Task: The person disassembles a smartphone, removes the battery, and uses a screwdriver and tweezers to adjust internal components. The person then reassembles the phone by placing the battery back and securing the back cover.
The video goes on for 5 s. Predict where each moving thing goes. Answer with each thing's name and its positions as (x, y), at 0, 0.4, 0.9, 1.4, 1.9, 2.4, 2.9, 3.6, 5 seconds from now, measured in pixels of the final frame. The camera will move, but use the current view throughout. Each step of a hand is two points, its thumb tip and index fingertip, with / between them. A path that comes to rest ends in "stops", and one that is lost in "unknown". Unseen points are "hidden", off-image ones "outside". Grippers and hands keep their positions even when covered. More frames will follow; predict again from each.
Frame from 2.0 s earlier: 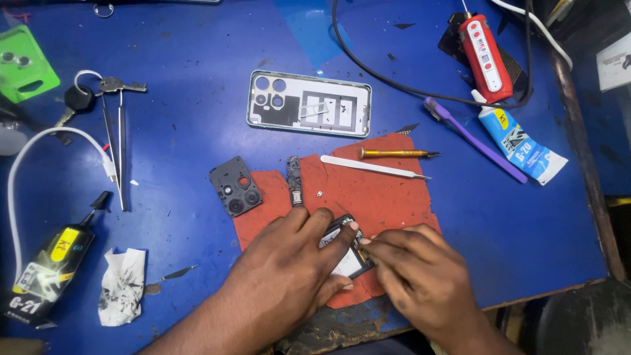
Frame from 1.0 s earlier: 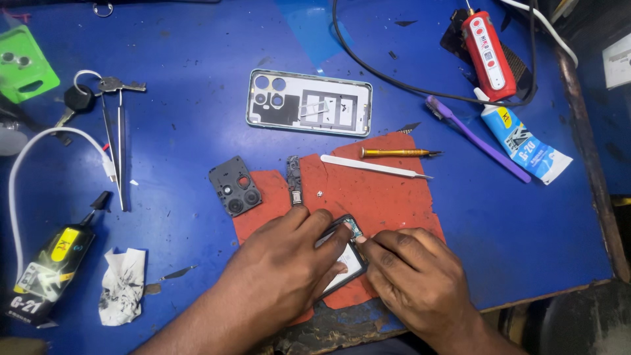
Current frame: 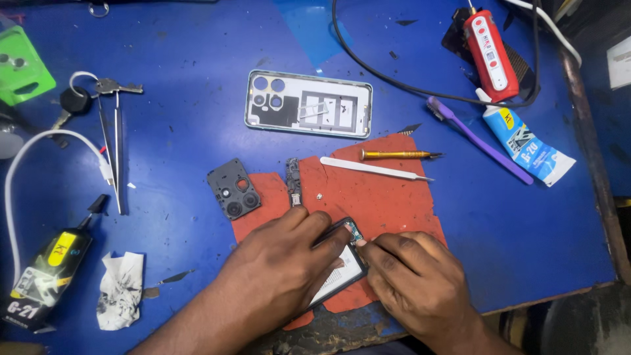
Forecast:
left hand: (329, 265)/(345, 231) (325, 265)/(344, 233) (321, 266)/(343, 231) (317, 270)/(342, 233) (336, 312)/(338, 237) (336, 311)/(346, 237) (333, 313)/(335, 247) (333, 313)/(333, 247) (334, 313)/(328, 253)
right hand: (370, 259)/(368, 244) (368, 259)/(366, 245) (368, 261)/(365, 244) (369, 259)/(365, 244) (373, 251)/(370, 238) (365, 258)/(365, 242) (361, 261)/(361, 241) (358, 255)/(355, 232) (364, 260)/(355, 236)

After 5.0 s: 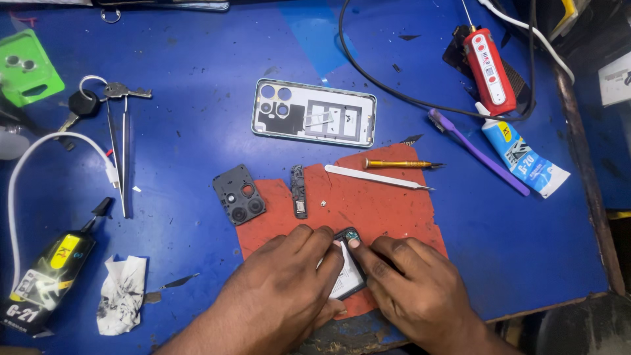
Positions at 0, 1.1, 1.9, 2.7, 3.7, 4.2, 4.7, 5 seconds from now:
opened smartphone body with battery: (311, 277) (309, 275) (304, 269) (294, 270) (290, 273) stops
flat silver tweezers: (377, 177) (377, 177) (377, 177) (377, 177) (425, 172) (408, 196) (403, 208) (403, 209)
left hand: (334, 321)/(329, 261) (332, 322)/(330, 261) (325, 310)/(325, 263) (304, 316)/(320, 267) (308, 321)/(334, 265) (314, 325)/(347, 262) (308, 323)/(338, 264) (309, 324)/(338, 265)
right hand: (365, 268)/(356, 244) (369, 268)/(356, 239) (365, 268)/(355, 243) (419, 217)/(409, 204) (407, 191)/(399, 186) (379, 229)/(379, 215) (374, 238)/(374, 225) (372, 237)/(373, 227)

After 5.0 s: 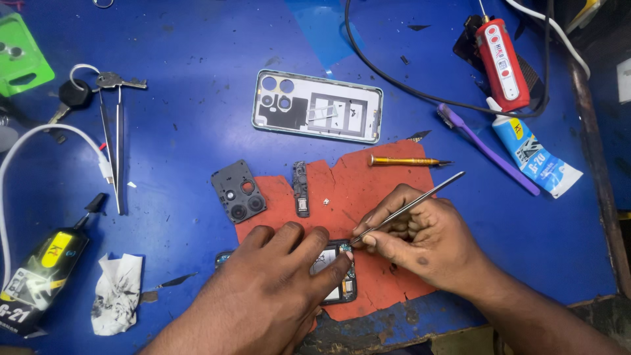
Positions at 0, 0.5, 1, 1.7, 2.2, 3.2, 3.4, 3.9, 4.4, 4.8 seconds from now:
flat silver tweezers: (407, 207) (407, 203) (398, 195) (397, 197) (397, 198) (398, 198) (399, 199) (401, 200) (404, 201) (422, 200)
right hand: (375, 236)/(376, 225) (375, 235)/(377, 221) (375, 228)/(375, 201) (372, 227)/(374, 205) (373, 227)/(375, 206) (374, 231)/(378, 215) (374, 229)/(379, 213) (375, 232)/(380, 217) (375, 233)/(381, 219) (400, 205)/(382, 205)

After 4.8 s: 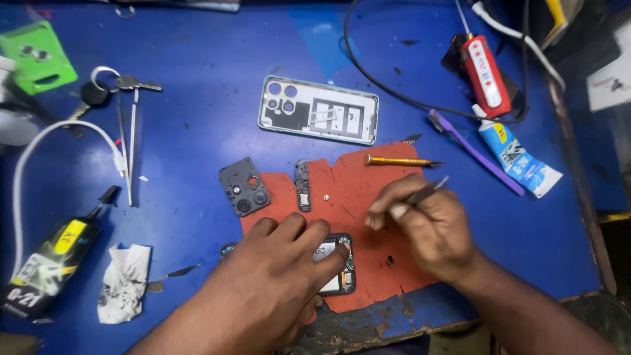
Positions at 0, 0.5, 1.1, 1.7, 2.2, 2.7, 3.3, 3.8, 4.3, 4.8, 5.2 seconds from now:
flat silver tweezers: (416, 197) (334, 199) (376, 180) (397, 175) (391, 197) (391, 204) (376, 202) (361, 225) (352, 238) (373, 225) (410, 165)
tiny white phone component: (326, 196) hidden hidden hidden hidden (372, 199) (350, 195) hidden hidden hidden hidden
left hand: (311, 315)/(334, 266) (305, 305)/(331, 258) (308, 301)/(333, 231) (313, 295)/(320, 222) (316, 298)/(315, 218) (322, 256)/(342, 219) (323, 249)/(335, 235) (324, 248)/(332, 235) (325, 247)/(339, 234) stops
right hand: (395, 203)/(379, 204) (337, 207)/(326, 190) (375, 187)/(380, 174) (371, 195)/(359, 189) (366, 212)/(353, 204) (375, 233)/(364, 229) (367, 231)/(359, 229) (364, 239)/(366, 221) (359, 249)/(364, 226) (372, 236)/(365, 223) (394, 152)/(381, 189)

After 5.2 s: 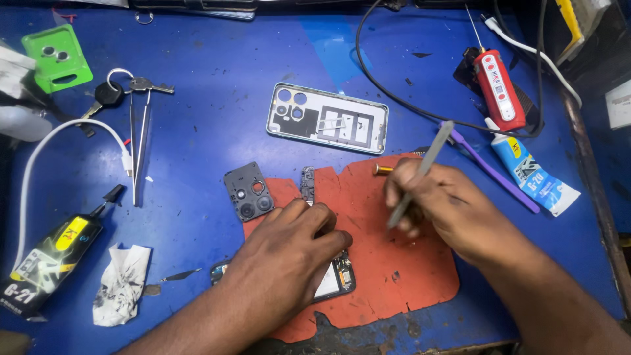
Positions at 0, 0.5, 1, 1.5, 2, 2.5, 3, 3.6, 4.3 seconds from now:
flat silver tweezers: (419, 177) (390, 195) (383, 202) (383, 200) (400, 207) (415, 229) (410, 227) stops
right hand: (403, 163)/(388, 200) (383, 202)/(383, 186) (375, 209)/(376, 193) (374, 208)/(376, 191) (391, 213)/(400, 203) (406, 226)/(415, 224) (400, 228)/(410, 219) stops

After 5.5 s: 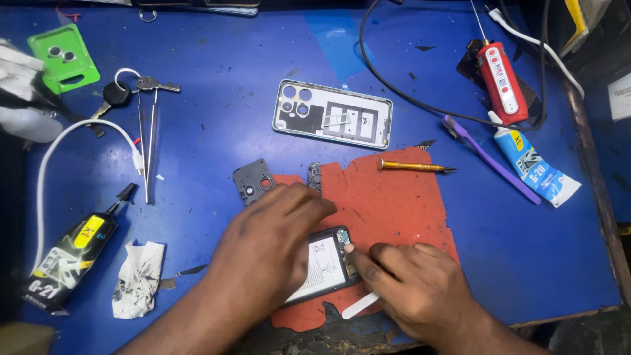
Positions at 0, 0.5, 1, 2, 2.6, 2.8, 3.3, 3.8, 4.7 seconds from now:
flat silver tweezers: (373, 298) (374, 299) (400, 306) (394, 308) (397, 293) (403, 298) (407, 278) (397, 252) (380, 202)
narrow black speaker module: (314, 181) (314, 181) (314, 181) (314, 181) (314, 181) (314, 181) (314, 181) (314, 181) (383, 208)
left hand: (300, 235)/(327, 209) (318, 263)/(332, 247) (320, 278)/(323, 258) (323, 286)/(336, 261) (318, 279)/(347, 246) (316, 282)/(342, 255) (315, 299)/(336, 260) (315, 291)/(334, 258) (305, 272)/(324, 254)
right hand: (370, 275)/(355, 255) (367, 274)/(353, 254) (379, 292)/(370, 263) (374, 293)/(360, 264) (386, 282)/(361, 250) (390, 284)/(369, 256) (403, 277)/(365, 243) (358, 209)/(337, 191) (385, 224)/(375, 193)

